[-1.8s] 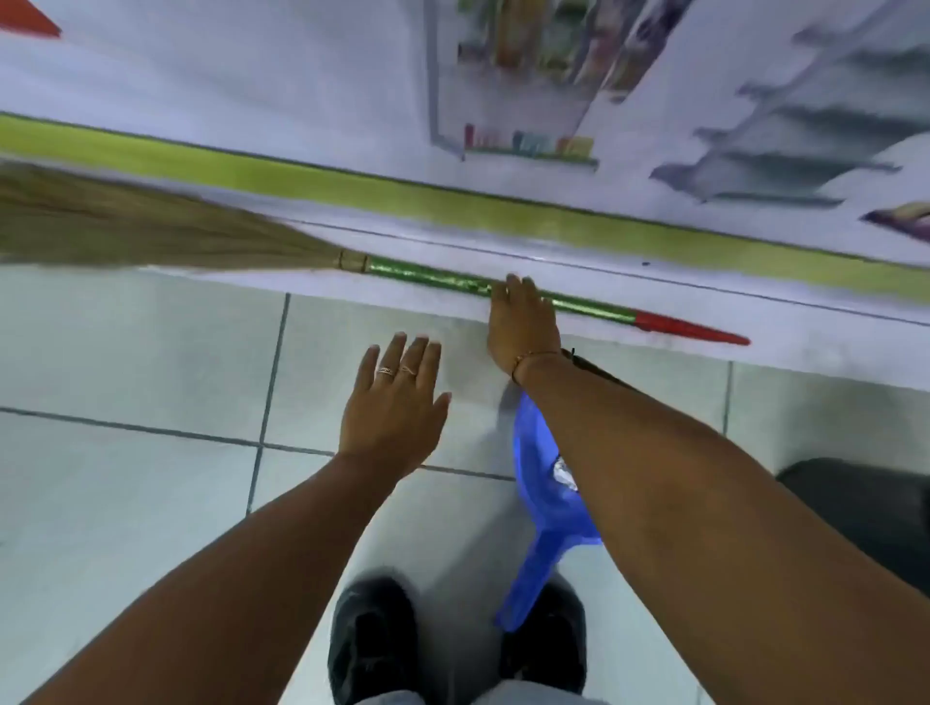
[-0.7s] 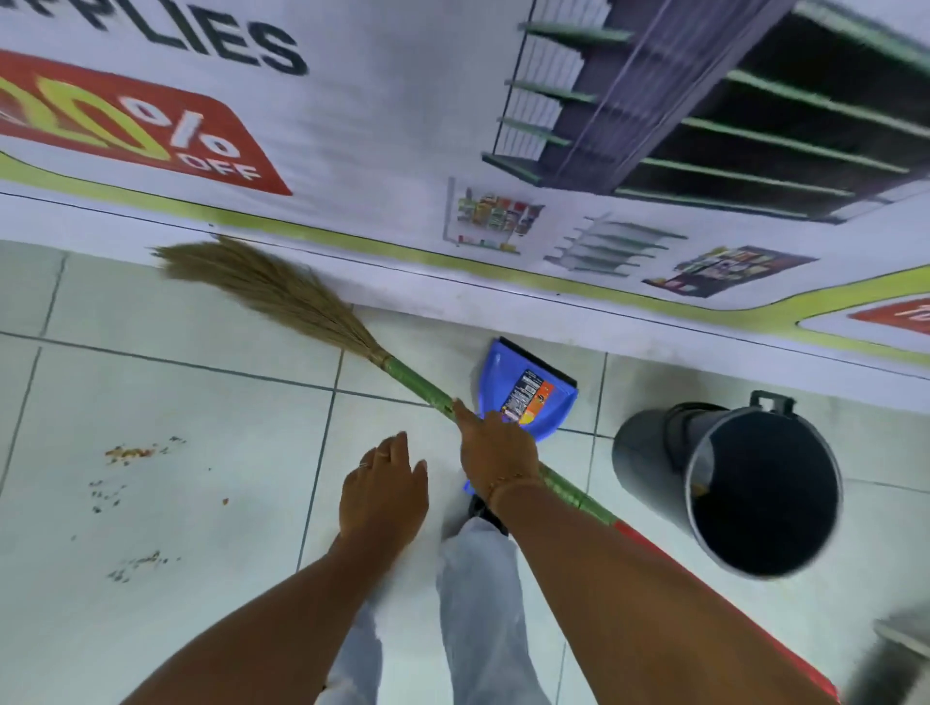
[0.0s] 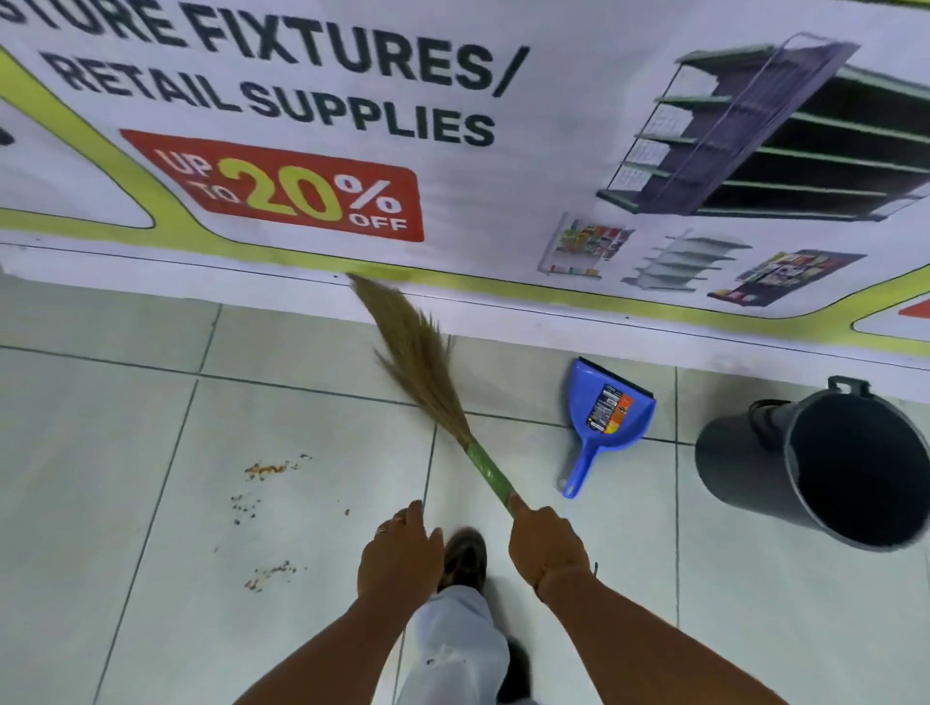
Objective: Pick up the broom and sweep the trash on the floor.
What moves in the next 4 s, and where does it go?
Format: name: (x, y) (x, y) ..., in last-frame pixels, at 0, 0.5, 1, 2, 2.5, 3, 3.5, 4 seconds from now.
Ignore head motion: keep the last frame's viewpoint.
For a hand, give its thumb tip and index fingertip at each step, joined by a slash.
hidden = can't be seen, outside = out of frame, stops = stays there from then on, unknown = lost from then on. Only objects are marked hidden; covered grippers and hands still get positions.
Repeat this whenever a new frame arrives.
grass broom with green and red handle: (468, 442) (431, 576) outside outside outside outside outside outside
small orange-brown trash crumbs: (262, 512) (262, 512) (262, 512) (262, 512) (262, 512) (262, 512) (262, 512) (256, 483)
left hand: (437, 521)/(418, 495) outside/(368, 657) outside outside outside outside outside outside
right hand: (523, 517)/(510, 490) outside/(485, 650) outside outside outside outside outside outside

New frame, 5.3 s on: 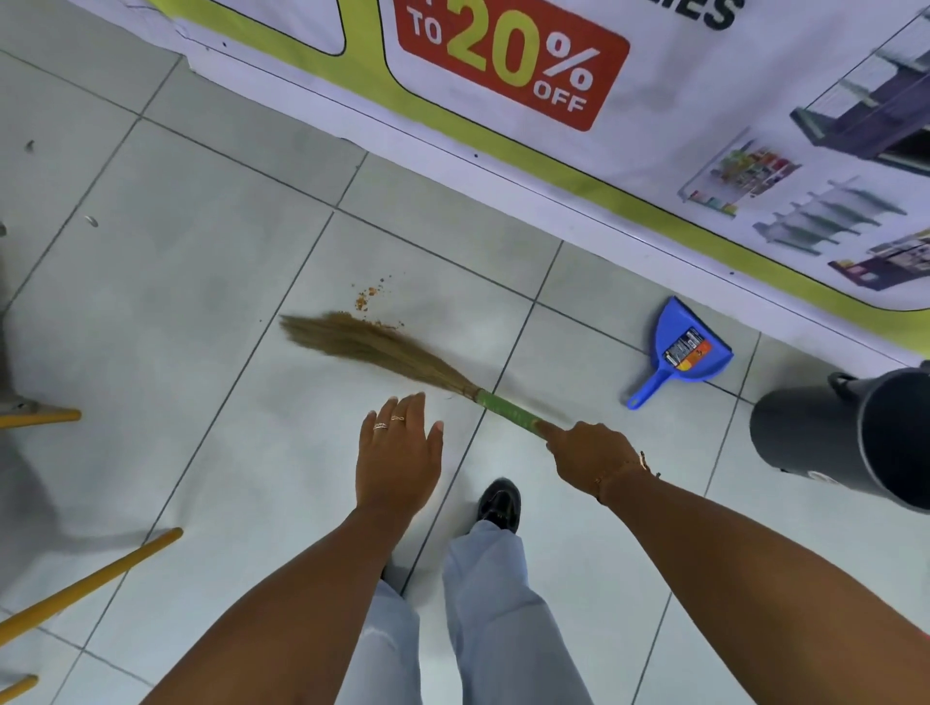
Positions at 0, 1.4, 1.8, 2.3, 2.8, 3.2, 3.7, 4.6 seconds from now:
grass broom with green and red handle: (475, 394) (255, 453) (279, 453) (325, 457) (315, 500) (345, 465) (332, 453) (455, 262)
small orange-brown trash crumbs: (369, 298) (336, 319) (349, 320) (347, 314) (355, 309) stops
left hand: (434, 425)/(416, 403) (212, 481)/(212, 451) (222, 478)/(222, 451) (216, 487)/(221, 460) (231, 494)/(236, 459) (238, 497)/(244, 459) (224, 483)/(225, 454) (393, 331)/(385, 313)
right hand: (558, 444)/(533, 421) (270, 563)/(281, 517) (285, 529)/(303, 518) (318, 580)/(339, 538) (307, 593)/(325, 565) (339, 576)/(360, 539) (333, 534)/(346, 520) (493, 314)/(492, 307)

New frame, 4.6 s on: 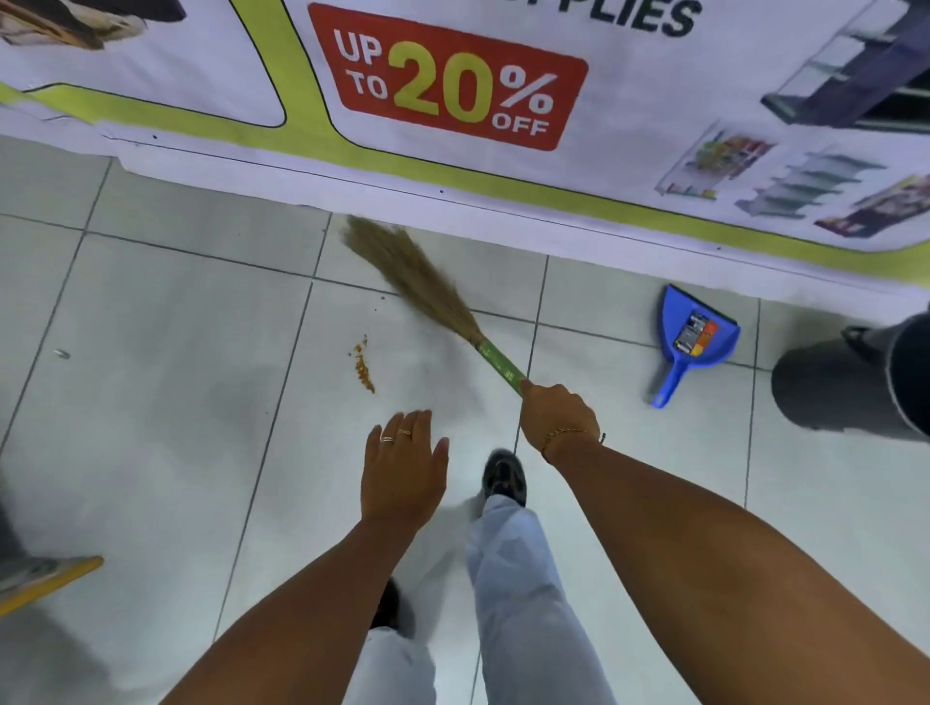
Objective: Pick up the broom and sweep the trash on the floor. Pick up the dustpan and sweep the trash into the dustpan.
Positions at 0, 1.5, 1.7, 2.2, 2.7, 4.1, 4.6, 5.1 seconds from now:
grass broom with green and red handle: (478, 340) (499, 395) (473, 428) (472, 455) (461, 488) (667, 358) (626, 373) (670, 355)
blue plastic dustpan: (693, 336) (693, 336) (693, 336) (693, 336) (693, 336) (693, 336) (694, 331) (739, 300)
left hand: (441, 437)/(424, 416) (395, 453)/(380, 425) (386, 452)/(371, 425) (413, 455)/(398, 436) (402, 475)/(389, 446) (729, 352)/(709, 342) (683, 375)/(665, 361) (720, 335)/(707, 325)
right hand: (534, 388)/(526, 375) (554, 473)/(545, 444) (528, 489)/(523, 475) (554, 564)/(534, 516) (520, 567)/(509, 535) (753, 418)/(733, 405) (708, 428)/(699, 425) (753, 417)/(734, 407)

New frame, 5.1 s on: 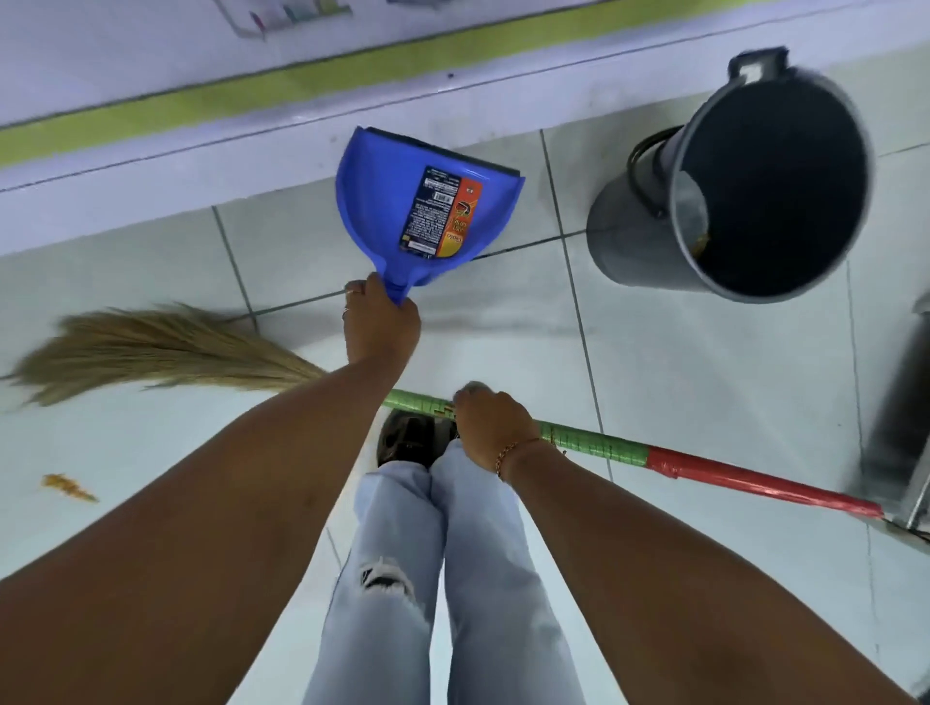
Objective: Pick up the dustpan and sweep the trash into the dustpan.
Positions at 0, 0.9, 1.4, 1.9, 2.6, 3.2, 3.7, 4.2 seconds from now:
grass broom with green and red handle: (323, 379) outside outside (124, 581) (192, 543) (218, 560) (240, 588) (226, 574)
blue plastic dustpan: (426, 212) outside outside (50, 638) (101, 585) (85, 597) (67, 597) (76, 610)
small orange-brown trash crumbs: (67, 487) (67, 487) (67, 487) (67, 487) (67, 487) (67, 487) (66, 520) (65, 554)
left hand: (398, 301)/(383, 285) outside outside outside (124, 645)/(110, 638) (104, 658)/(67, 651) (79, 653)/(43, 645) (106, 673)/(70, 665)
right hand: (474, 417)/(460, 400) outside outside/(115, 704) (190, 634)/(212, 605) (227, 571)/(227, 542) (212, 572)/(215, 545) (230, 598)/(240, 572) (221, 586)/(235, 564)

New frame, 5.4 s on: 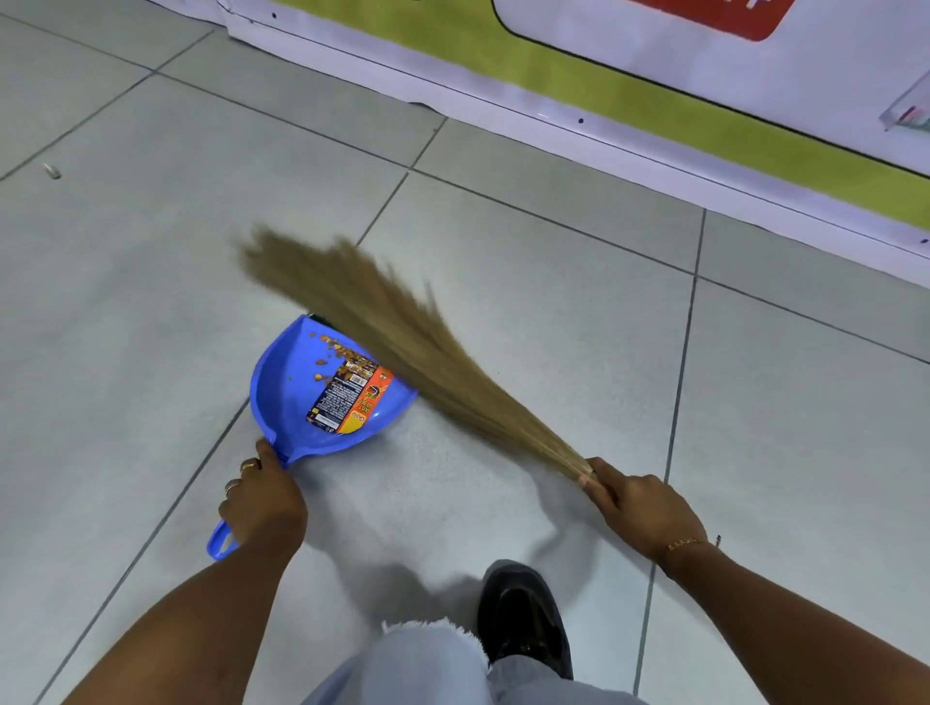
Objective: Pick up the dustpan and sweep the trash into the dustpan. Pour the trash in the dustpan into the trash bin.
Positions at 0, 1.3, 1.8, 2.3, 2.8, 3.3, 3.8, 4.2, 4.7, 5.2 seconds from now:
grass broom with green and red handle: (586, 474) (589, 416) (778, 361) hidden hidden outside outside outside outside outside
blue plastic dustpan: (328, 392) (300, 329) (505, 105) hidden hidden outside outside outside outside outside
small orange-brown trash crumbs: (346, 359) (303, 298) (469, 132) outside outside outside outside outside outside outside
left hand: (276, 491)/(258, 442) (274, 440)/(238, 402) (435, 271)/(390, 211) unknown
right hand: (584, 474)/(584, 466) (589, 414)/(583, 415) (788, 360)/(766, 377) unknown

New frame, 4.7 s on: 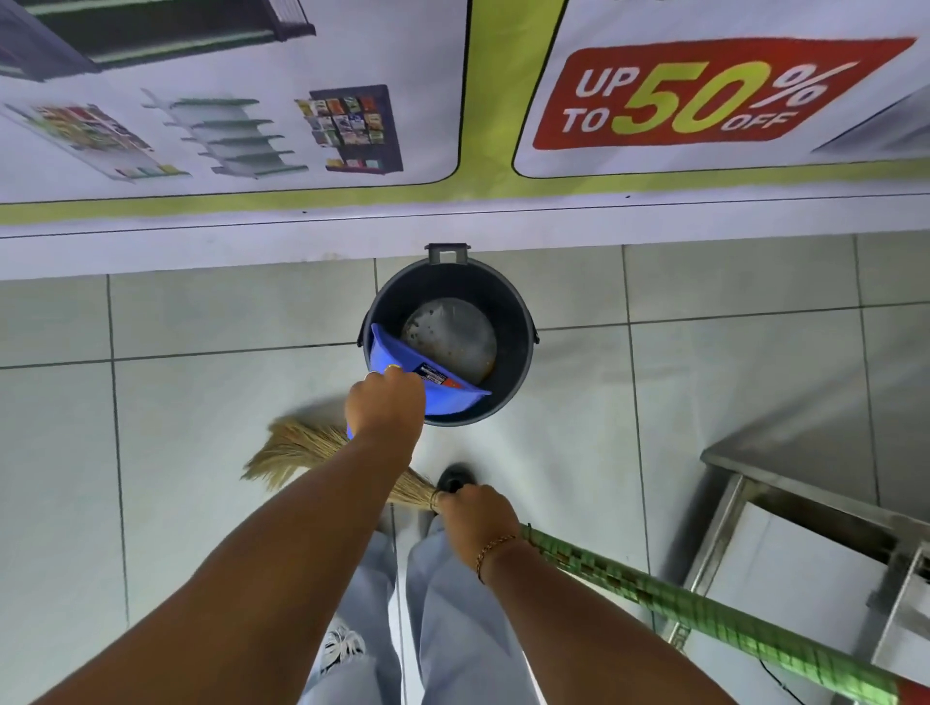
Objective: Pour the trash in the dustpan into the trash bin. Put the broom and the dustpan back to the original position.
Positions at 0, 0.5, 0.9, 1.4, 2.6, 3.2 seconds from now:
grass broom with green and red handle: (436, 500) (438, 512) (420, 528) (303, 511) (16, 277) (98, 264)
blue plastic dustpan: (429, 382) (438, 400) (416, 384) (227, 304) outside (43, 271)
left hand: (385, 407)/(395, 393) (389, 406)/(399, 385) (377, 416)/(381, 407) (182, 412)/(188, 394) outside (54, 345)/(53, 330)
right hand: (459, 508)/(451, 500) (462, 520)/(454, 510) (447, 539)/(436, 521) (310, 531)/(311, 499) (54, 294)/(41, 287) (168, 274)/(167, 262)

